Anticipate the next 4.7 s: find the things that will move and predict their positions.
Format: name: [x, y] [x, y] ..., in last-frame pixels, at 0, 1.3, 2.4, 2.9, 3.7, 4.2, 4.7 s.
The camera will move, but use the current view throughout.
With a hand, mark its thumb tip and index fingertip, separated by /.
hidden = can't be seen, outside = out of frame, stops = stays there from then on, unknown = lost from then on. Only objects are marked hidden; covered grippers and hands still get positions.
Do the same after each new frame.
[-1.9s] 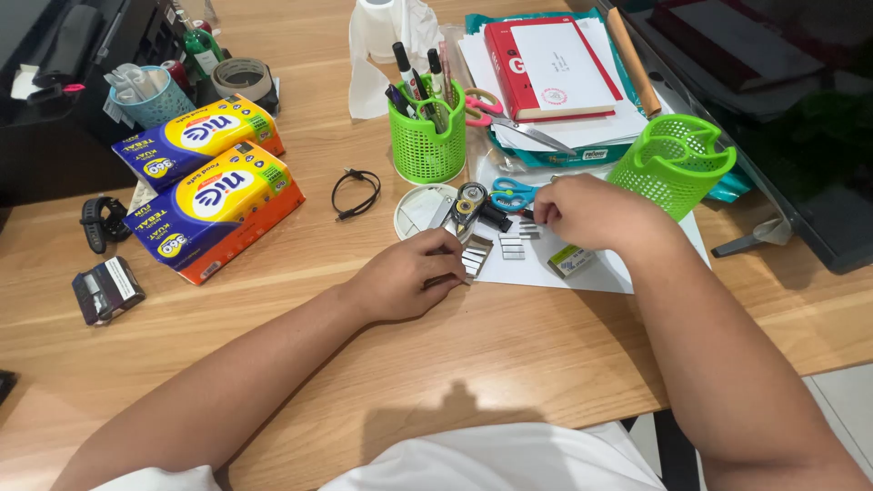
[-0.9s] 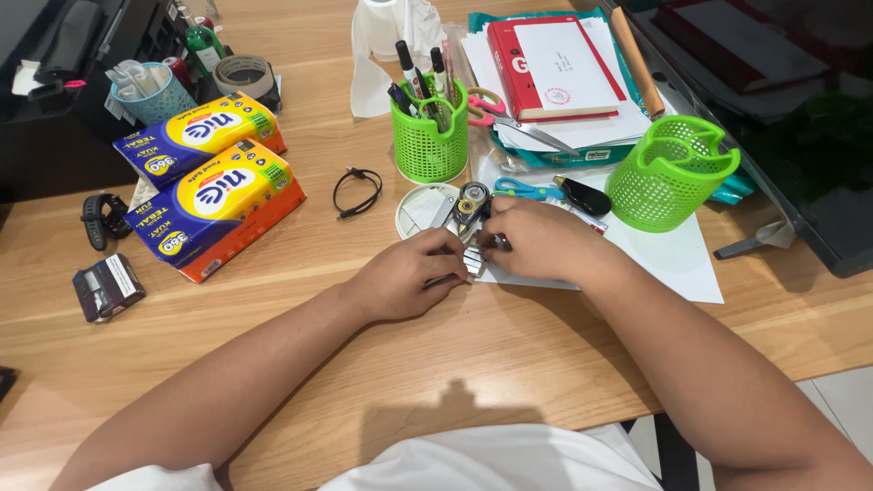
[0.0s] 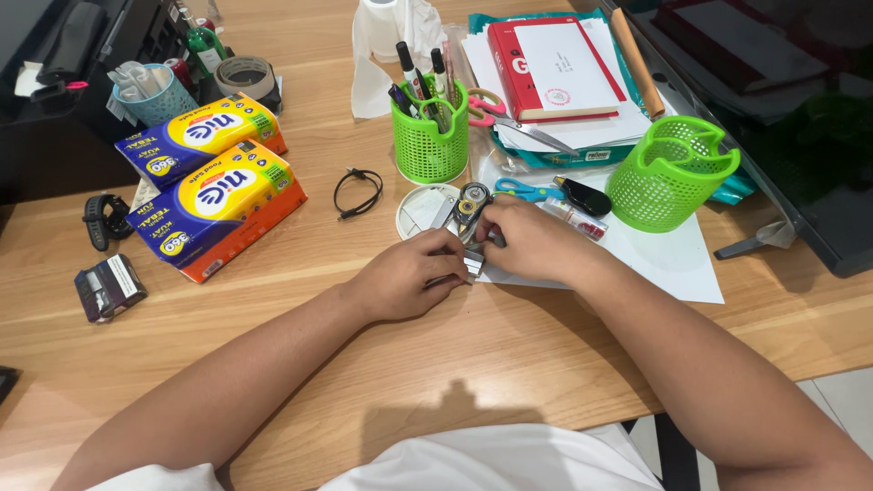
silver staple strip: [475, 251] [530, 226] [529, 228] [528, 228] [520, 236] [519, 236] hidden
right hand: [484, 248]/[485, 242] [547, 229]/[540, 225] [553, 237]/[538, 228] [548, 233]/[533, 228] [536, 240]/[528, 236] [536, 234]/[526, 231] [485, 263]/[494, 254]

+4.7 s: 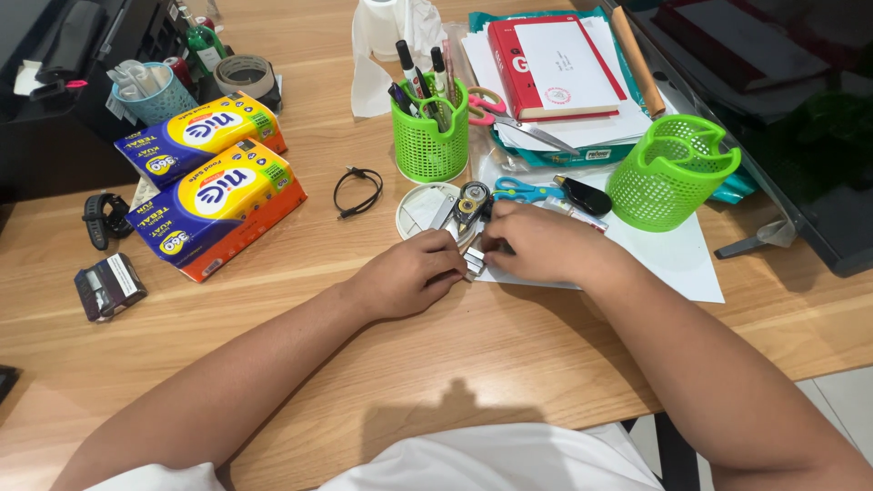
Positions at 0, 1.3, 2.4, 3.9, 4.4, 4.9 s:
silver staple strip: [476, 254] [529, 228] [533, 239] [527, 236] [525, 235] [519, 238]
right hand: [486, 262]/[495, 253] [547, 236]/[535, 234] [550, 250]/[540, 238] [552, 241]/[532, 233] [549, 243]/[527, 232] [538, 246]/[522, 233]

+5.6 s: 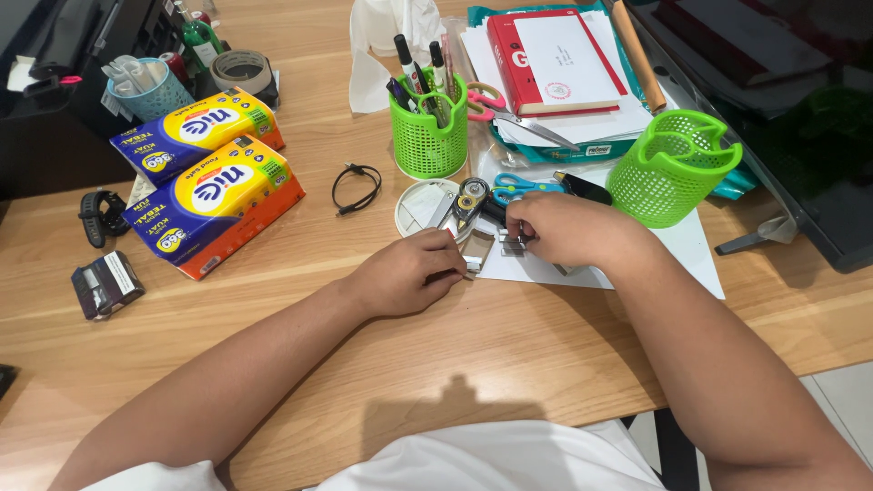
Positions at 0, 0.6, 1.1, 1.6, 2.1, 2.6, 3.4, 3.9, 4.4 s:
silver staple strip: [473, 259] [473, 259] [472, 259] [472, 259] [471, 255] [470, 253] [527, 241] [522, 241] [516, 234]
right hand: [532, 245]/[518, 239] [530, 247]/[518, 237] [494, 254]/[489, 246] [483, 264]/[481, 259] [482, 259]/[480, 250] [482, 255]/[476, 247] [552, 249]/[545, 246] [539, 252]/[536, 244] [541, 251]/[536, 244]

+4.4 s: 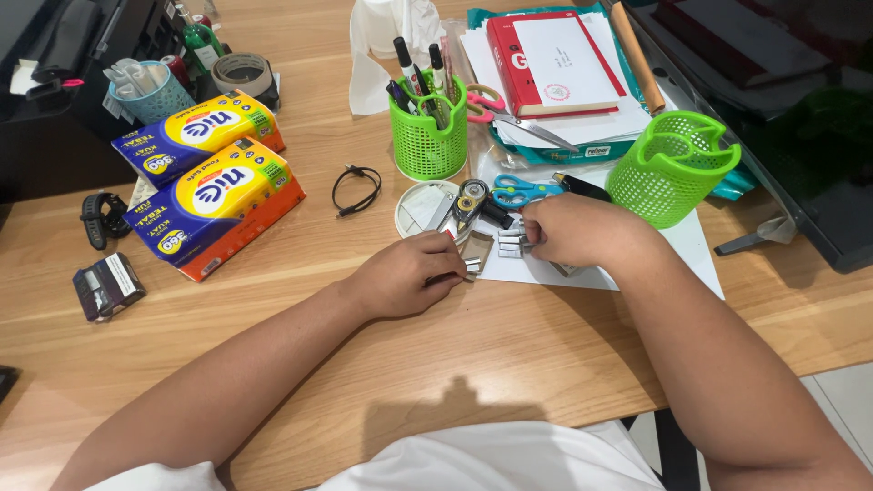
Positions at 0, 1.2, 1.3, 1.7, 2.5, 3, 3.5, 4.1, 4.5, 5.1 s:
right hand: [540, 251]/[536, 245] [550, 237]/[535, 226] [550, 237]/[533, 226] [551, 244]/[533, 230] [524, 260]/[514, 230] [552, 247]/[534, 229] [508, 250]/[500, 241] [480, 265]/[481, 259] [481, 267]/[481, 263] [476, 273]/[477, 267]

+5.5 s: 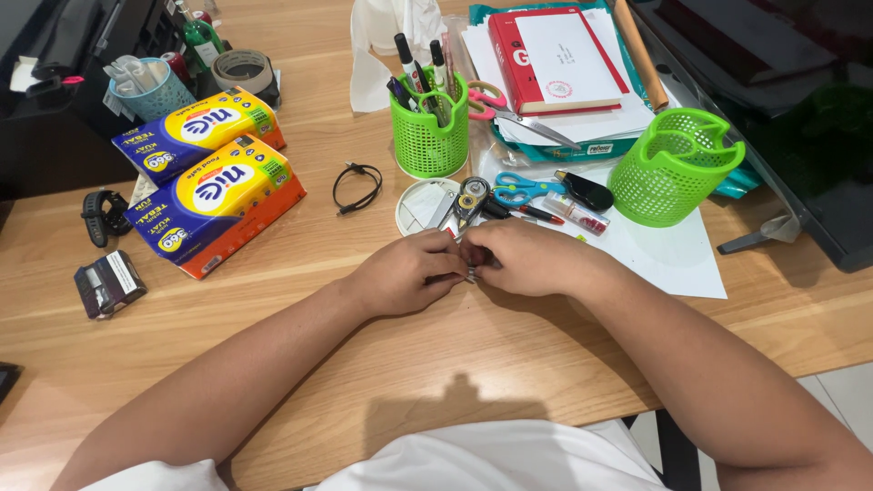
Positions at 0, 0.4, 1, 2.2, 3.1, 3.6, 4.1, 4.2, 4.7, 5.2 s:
silver staple strip: [472, 270] [506, 238] [528, 244] [526, 244] [523, 238] [510, 238] hidden hidden hidden [510, 239]
silver staple strip: [474, 267] [474, 267] [474, 267] [474, 267] [474, 267] [474, 267] [471, 269] [471, 270] [494, 245] [517, 230]
right hand: [477, 270]/[477, 265] [496, 254]/[487, 244] [549, 245]/[534, 242] [539, 249]/[533, 241] [543, 244]/[529, 233] [523, 239]/[515, 232] [477, 272]/[483, 269] [476, 274]/[480, 269] [491, 256]/[491, 253] [531, 237]/[522, 230]

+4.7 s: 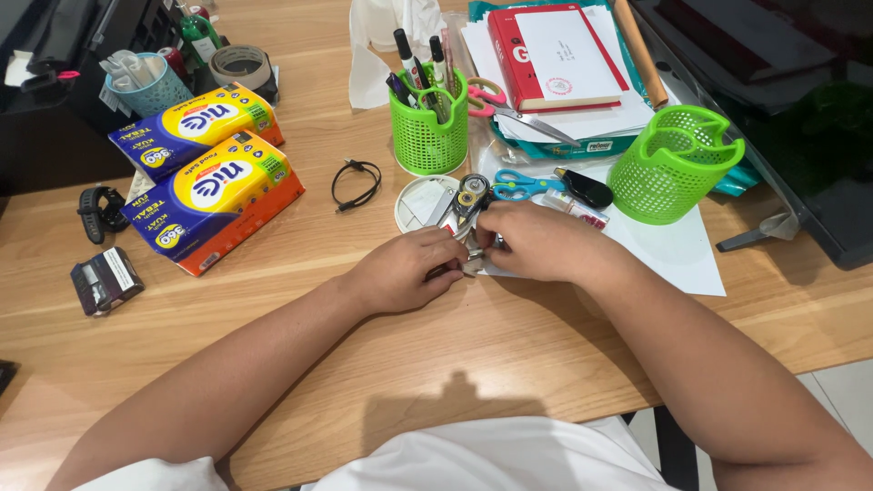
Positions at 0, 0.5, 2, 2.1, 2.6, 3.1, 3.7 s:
silver staple strip: [494, 243] [516, 227] [525, 243] [525, 243] hidden hidden [515, 244]
silver staple strip: [475, 254] [475, 254] [475, 254] [475, 254] [475, 254] [468, 256] [526, 228]
right hand: [490, 254]/[490, 251] [530, 234]/[522, 227] [544, 248]/[537, 246] [542, 250]/[536, 245] [504, 247]/[500, 239] [479, 261]/[475, 256] [537, 235]/[530, 226]

